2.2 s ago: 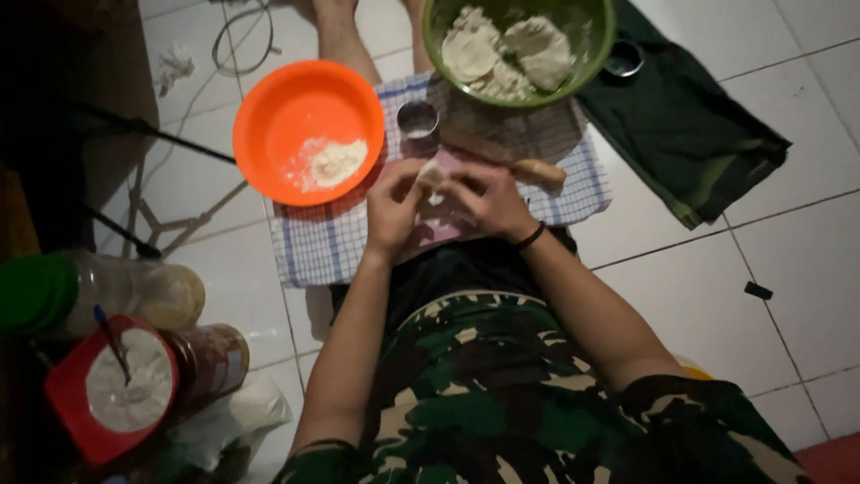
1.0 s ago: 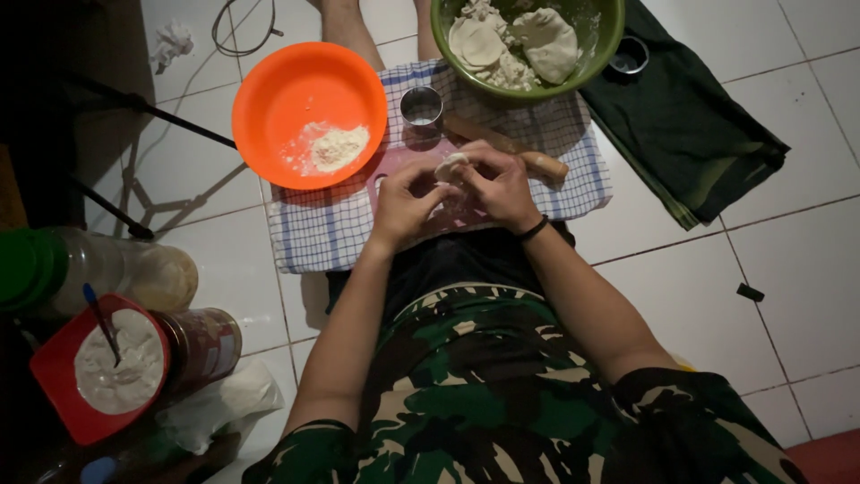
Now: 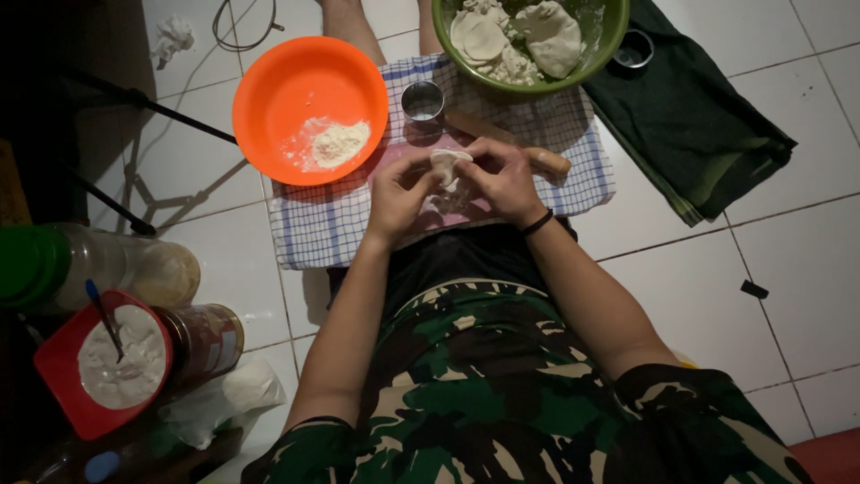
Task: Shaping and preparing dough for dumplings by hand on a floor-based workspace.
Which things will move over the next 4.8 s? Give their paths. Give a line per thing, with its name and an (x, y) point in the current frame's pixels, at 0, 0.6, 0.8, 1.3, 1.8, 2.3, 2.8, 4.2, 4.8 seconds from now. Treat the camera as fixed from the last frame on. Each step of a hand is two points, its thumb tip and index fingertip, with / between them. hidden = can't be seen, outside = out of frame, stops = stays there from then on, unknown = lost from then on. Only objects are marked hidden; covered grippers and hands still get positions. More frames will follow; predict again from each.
left hand: (447, 173)/(440, 152) (445, 171)/(438, 163) (438, 165)/(437, 147) (440, 169)/(435, 163) (429, 159)/(434, 159) (436, 161)/(431, 148) (438, 162)/(437, 151) (430, 159)/(424, 149) (438, 163)/(433, 150)
right hand: (453, 167)/(457, 161) (445, 175)/(446, 167) (451, 167)/(449, 154) (438, 179)/(442, 156) (442, 177)/(444, 159) (439, 183)/(441, 157) (439, 177)/(440, 159) (444, 162)/(443, 147) (442, 168)/(444, 160)

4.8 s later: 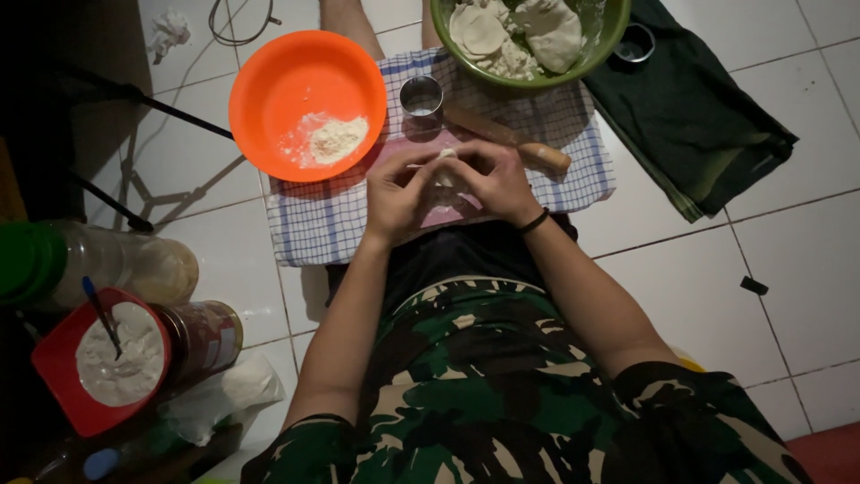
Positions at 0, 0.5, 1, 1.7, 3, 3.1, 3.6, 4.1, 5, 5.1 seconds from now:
right hand: (442, 165)/(444, 157) (439, 165)/(441, 155) (437, 166)/(437, 153) (444, 157)/(442, 132) (446, 161)/(446, 151) (450, 158)/(450, 150) (445, 164)/(440, 155) (452, 155)/(451, 147) (446, 161)/(447, 150) (448, 159)/(445, 144)

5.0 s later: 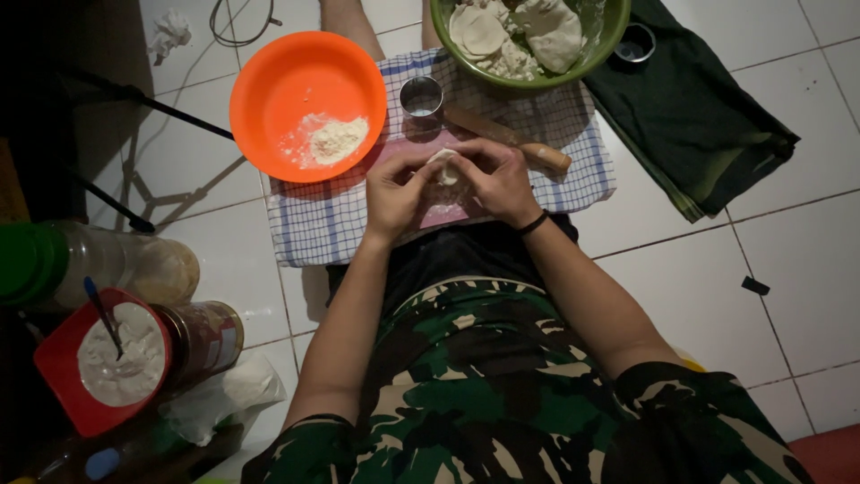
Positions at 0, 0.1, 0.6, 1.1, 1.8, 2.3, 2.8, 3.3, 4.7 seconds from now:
right hand: (445, 161)/(446, 150) (447, 158)/(444, 143) (450, 157)/(447, 146) (442, 168)/(442, 153) (443, 165)/(443, 151) (443, 162)/(440, 151) (448, 160)/(447, 162) (443, 172)/(442, 159) (447, 158)/(451, 133)

